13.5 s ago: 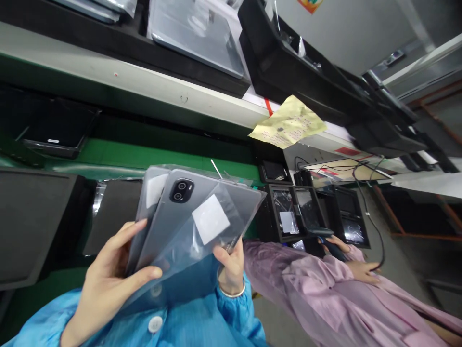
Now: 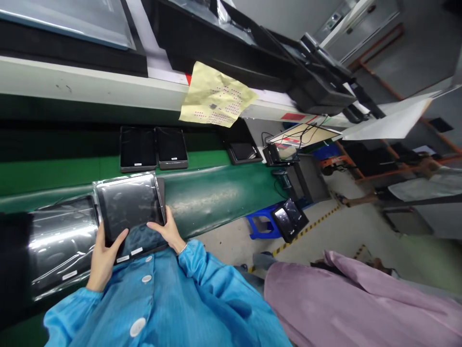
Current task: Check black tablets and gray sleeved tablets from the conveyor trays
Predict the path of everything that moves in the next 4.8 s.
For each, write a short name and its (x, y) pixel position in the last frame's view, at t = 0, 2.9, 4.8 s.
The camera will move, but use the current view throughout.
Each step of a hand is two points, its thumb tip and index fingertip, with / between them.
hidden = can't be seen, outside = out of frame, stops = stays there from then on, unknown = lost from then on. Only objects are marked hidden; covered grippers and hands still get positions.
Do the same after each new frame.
gray tablet in clear sleeve: (131, 215) (195, 208) (195, 208)
gray tablet in clear sleeve: (162, 198) (201, 206) (201, 206)
gray sleeved tablet with logo: (65, 245) (52, 241) outside
gray sleeved tablet with logo: hidden (137, 213) (132, 225)
left hand: (128, 228)/(112, 214) (99, 228)/(76, 211) outside
right hand: (146, 224)/(158, 205) (149, 216)/(162, 209) (137, 223)/(152, 211)

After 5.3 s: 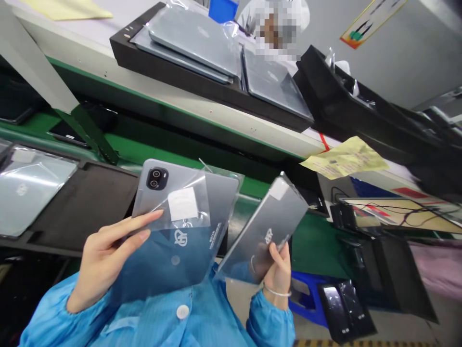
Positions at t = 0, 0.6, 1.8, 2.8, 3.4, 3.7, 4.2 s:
gray sleeved tablet with logo: (177, 231) (176, 210) (173, 200) (181, 202) (187, 200) (187, 199) (183, 206)
gray sleeved tablet with logo: (264, 233) (209, 248) (209, 256) (215, 257) (216, 254) (217, 253) (220, 256)
left hand: (150, 227)/(150, 213) (177, 228)/(167, 199) unknown
right hand: (268, 241)/(273, 231) (221, 256)/(244, 223) (223, 274)/(256, 239) (223, 275)/(258, 240) (223, 267)/(253, 233) (224, 268)/(252, 234) (226, 274)/(258, 242)

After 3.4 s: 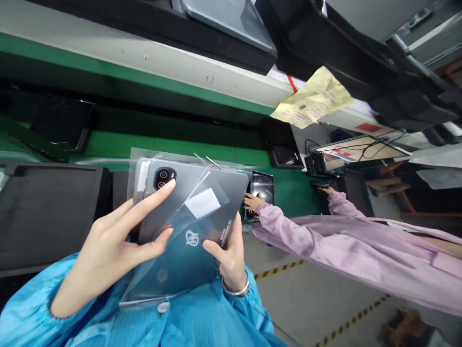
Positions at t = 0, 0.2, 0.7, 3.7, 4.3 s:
gray sleeved tablet with logo: (189, 229) (190, 229) (194, 231) (184, 218) (171, 232)
right hand: (202, 239)/(231, 199) (203, 240)/(229, 201) (207, 244)/(236, 206) (205, 158)/(211, 159) (147, 179)/(151, 181)

